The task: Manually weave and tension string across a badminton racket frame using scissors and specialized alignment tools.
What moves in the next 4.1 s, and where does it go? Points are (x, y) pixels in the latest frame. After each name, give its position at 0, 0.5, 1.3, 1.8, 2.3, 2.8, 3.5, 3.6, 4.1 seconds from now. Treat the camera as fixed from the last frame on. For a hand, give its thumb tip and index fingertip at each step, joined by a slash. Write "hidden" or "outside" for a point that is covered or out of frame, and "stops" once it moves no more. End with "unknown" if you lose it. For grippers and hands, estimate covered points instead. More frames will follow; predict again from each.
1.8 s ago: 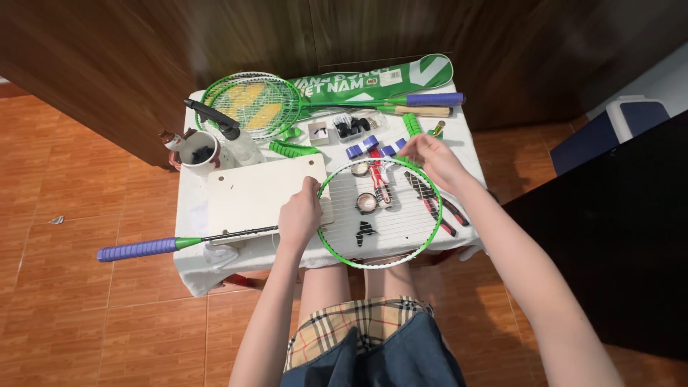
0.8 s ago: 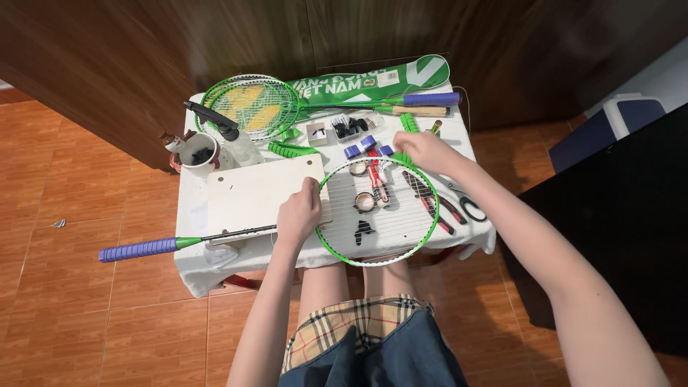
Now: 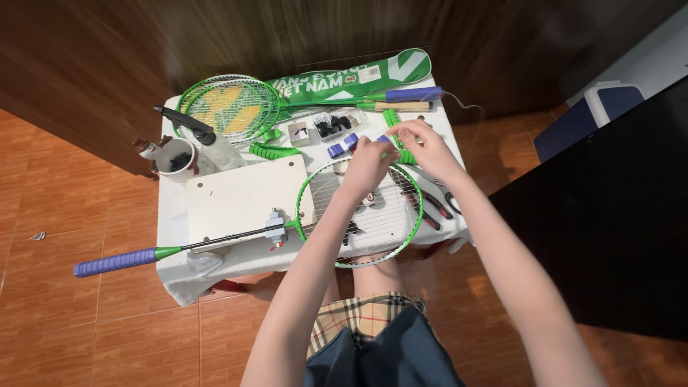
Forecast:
thin white racket string: (393, 138) (376, 153) (375, 152) (388, 131) (417, 184) (400, 305) (445, 298) (447, 297) (442, 293)
left hand: (397, 160)/(395, 150) (320, 160)/(325, 144) (297, 199)/(299, 199) (295, 195)/(295, 196) (298, 215)/(302, 192) (395, 330)/(414, 302) (392, 243)/(397, 240) (393, 243)/(396, 239) (403, 260)/(404, 238)
right hand: (397, 135)/(389, 138) (396, 146)/(383, 151) (385, 152)/(374, 155) (384, 136)/(384, 145) (431, 168)/(422, 163) (399, 323)/(388, 309) (434, 241)/(427, 239) stops

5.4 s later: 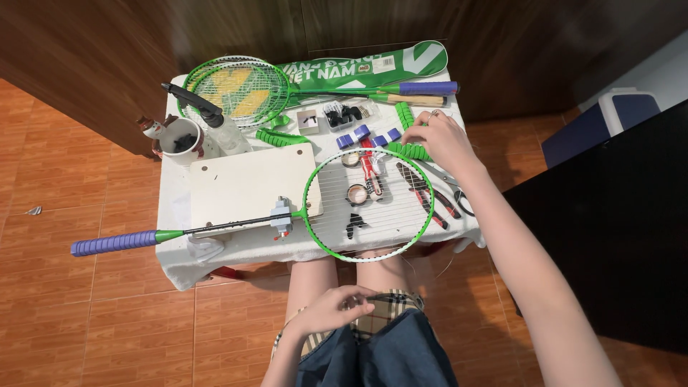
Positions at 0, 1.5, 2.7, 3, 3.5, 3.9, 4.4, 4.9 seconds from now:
left hand: (371, 309)/(375, 296) (367, 175)/(396, 166) stops

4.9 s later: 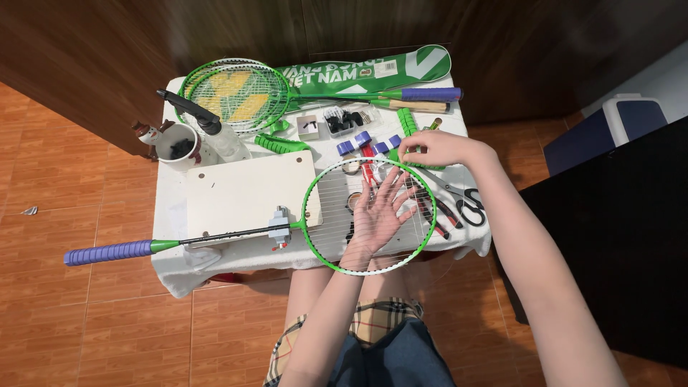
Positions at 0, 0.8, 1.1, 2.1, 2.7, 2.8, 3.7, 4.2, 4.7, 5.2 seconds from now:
thin white racket string: (401, 160) (400, 161) (399, 160) (403, 151) (399, 153) (400, 154) (395, 165) (395, 170) (393, 170) (392, 179)
left hand: (363, 179)/(397, 169) (362, 179)/(397, 169) (360, 178)/(399, 169) (358, 179)/(400, 170) (358, 179)/(399, 171) (359, 178)/(399, 171) (357, 179)/(397, 170) (349, 185)/(394, 177) (340, 184)/(392, 179) (349, 183)/(392, 182)
right hand: (406, 161)/(401, 160) (404, 163)/(397, 157) (404, 161)/(393, 153) (407, 150)/(405, 150) (404, 153)/(403, 154) (404, 152)/(403, 153) (397, 167)/(392, 157) (396, 176)/(391, 158) (393, 176)/(388, 158) (399, 188)/(394, 184)

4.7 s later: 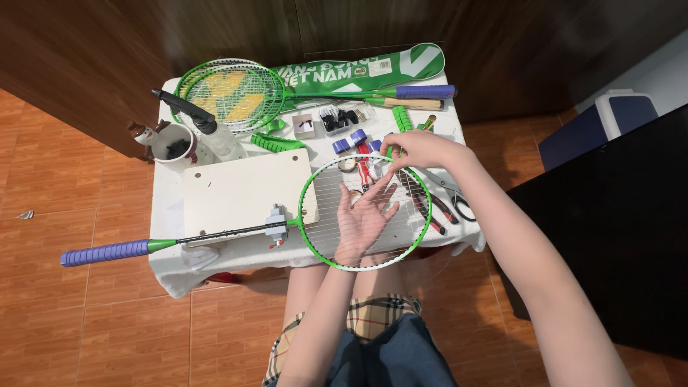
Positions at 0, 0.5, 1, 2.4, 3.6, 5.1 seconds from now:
thin white racket string: (390, 168) (389, 177) (391, 178) (385, 186) (389, 191) (390, 201)
left hand: (338, 183)/(389, 177) (346, 181)/(389, 179) (347, 182)/(392, 180) (342, 192)/(385, 188) (341, 202)/(385, 194) (342, 207)/(386, 200)
right hand: (390, 173)/(385, 155) (396, 185)/(391, 181) (394, 182)/(396, 179) (388, 195)/(390, 190) (393, 198)/(398, 193) (392, 208)/(398, 201)

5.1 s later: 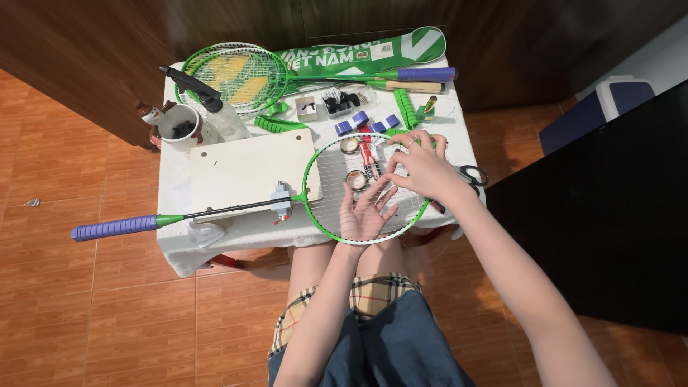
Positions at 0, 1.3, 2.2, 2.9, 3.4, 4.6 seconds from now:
thin white racket string: (389, 176) (391, 184) (384, 192) (413, 198) (406, 191) (395, 192)
left hand: (343, 183)/(386, 177) (348, 185)/(391, 182) (345, 193)/(385, 194) (356, 189)/(397, 180) (352, 193)/(398, 188) (342, 199)/(392, 196)
right hand: (391, 182)/(397, 176) (397, 187)/(397, 184) (391, 201)/(389, 196) (413, 202)/(418, 199) (408, 201)/(408, 194) (398, 198)/(402, 192)

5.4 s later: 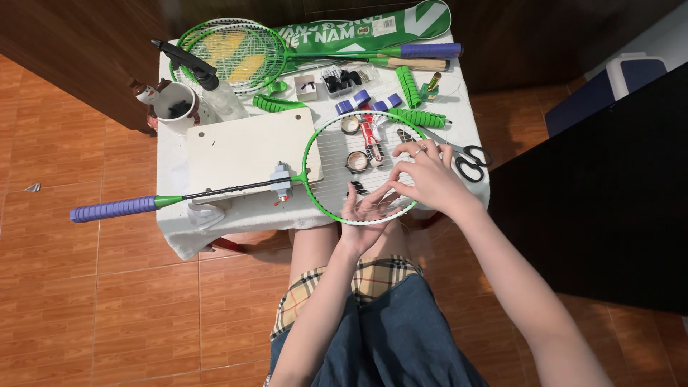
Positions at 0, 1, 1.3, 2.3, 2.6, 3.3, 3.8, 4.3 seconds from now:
thin white racket string: (390, 183) (388, 195) (402, 188) (398, 193) (399, 199) (430, 223) (424, 212) (413, 186)
left hand: (347, 184)/(392, 184) (347, 187)/(394, 186) (348, 186)/(398, 186) (347, 192)/(398, 196) (353, 190)/(403, 193) (425, 217)/(434, 217) (419, 217)/(428, 210) (411, 218)/(425, 217)
right hand: (392, 189)/(397, 181) (401, 200)/(399, 198) (410, 196)/(407, 192) (405, 196)/(403, 193) (420, 206)/(405, 203) (443, 226)/(441, 221) (430, 215)/(434, 211) (413, 190)/(413, 184)

